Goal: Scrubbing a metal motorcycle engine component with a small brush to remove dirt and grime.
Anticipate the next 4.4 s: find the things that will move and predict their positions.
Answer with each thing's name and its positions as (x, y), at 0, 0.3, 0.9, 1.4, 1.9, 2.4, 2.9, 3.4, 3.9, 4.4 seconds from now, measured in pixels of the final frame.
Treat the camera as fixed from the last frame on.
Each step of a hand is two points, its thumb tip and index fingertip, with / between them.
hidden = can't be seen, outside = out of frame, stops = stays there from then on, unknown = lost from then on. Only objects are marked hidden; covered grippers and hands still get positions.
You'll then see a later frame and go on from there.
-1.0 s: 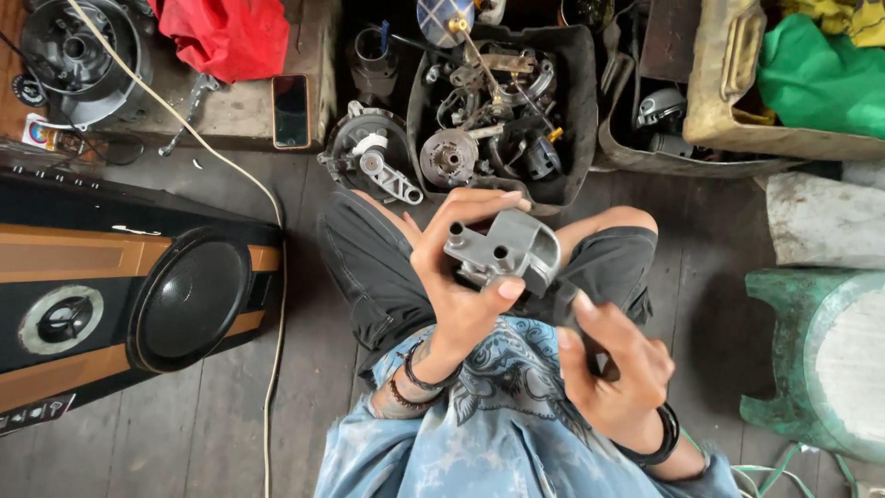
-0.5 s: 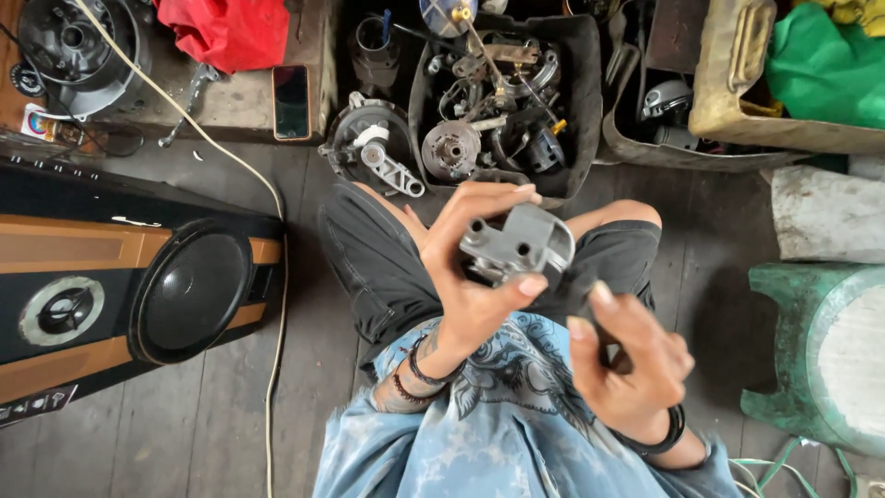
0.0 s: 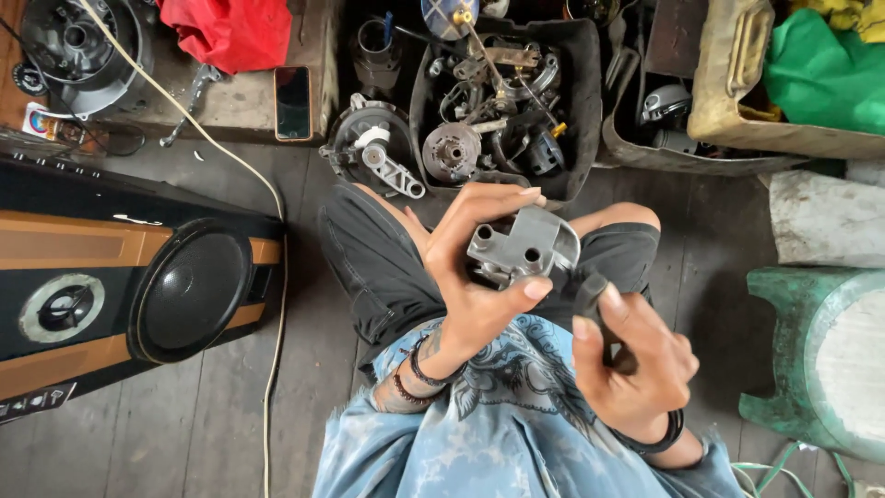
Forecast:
gray metal engine component: (526, 246) (526, 249) (534, 271) (551, 281) (564, 289) (575, 289) (574, 285) (572, 286) (579, 285) (585, 308)
small black brush: (604, 329) (607, 332) (605, 312) (705, 303) (708, 322) (694, 337) (694, 332) (706, 320) (684, 334) (686, 349)
left hand: (555, 281)/(532, 199) (560, 285)/(534, 196) (574, 314)/(549, 223) (568, 326)/(584, 247) (579, 337)/(600, 255) (573, 307)/(605, 255) (586, 318)/(590, 238) (568, 315)/(579, 232) (594, 317)/(583, 228) (580, 338)/(607, 262)
right hand: (585, 312)/(610, 293) (585, 315)/(606, 294) (629, 336)/(607, 302) (660, 310)/(636, 301) (679, 315)/(640, 320) (652, 336)/(627, 343) (651, 327)/(626, 339) (668, 305)/(645, 324) (652, 328)/(634, 336) (664, 347)/(647, 364)

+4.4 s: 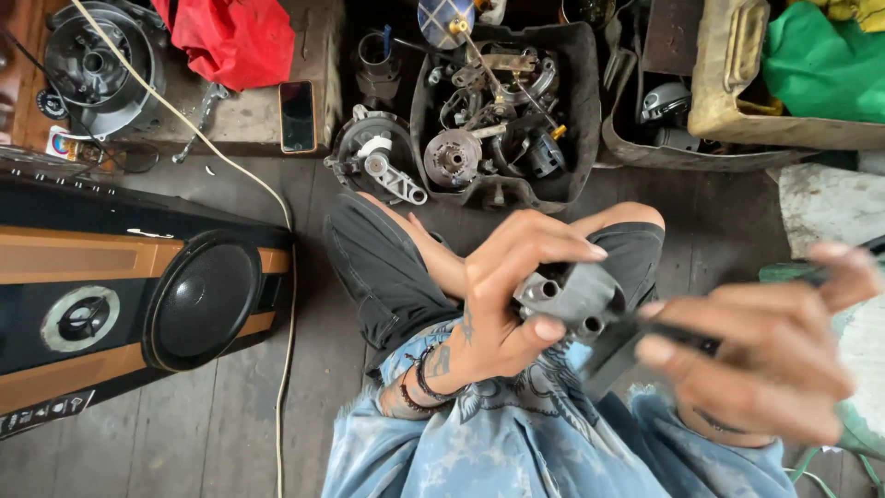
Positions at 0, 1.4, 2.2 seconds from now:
gray metal engine component: (571, 299) (563, 312) (497, 260)
small black brush: (678, 336) (665, 326) (603, 312)
left hand: (564, 328)/(595, 253) (590, 386)/(543, 271) (490, 274)/(505, 216)
right hand: (656, 336)/(639, 353) (678, 334)/(655, 320) (573, 299)/(588, 277)

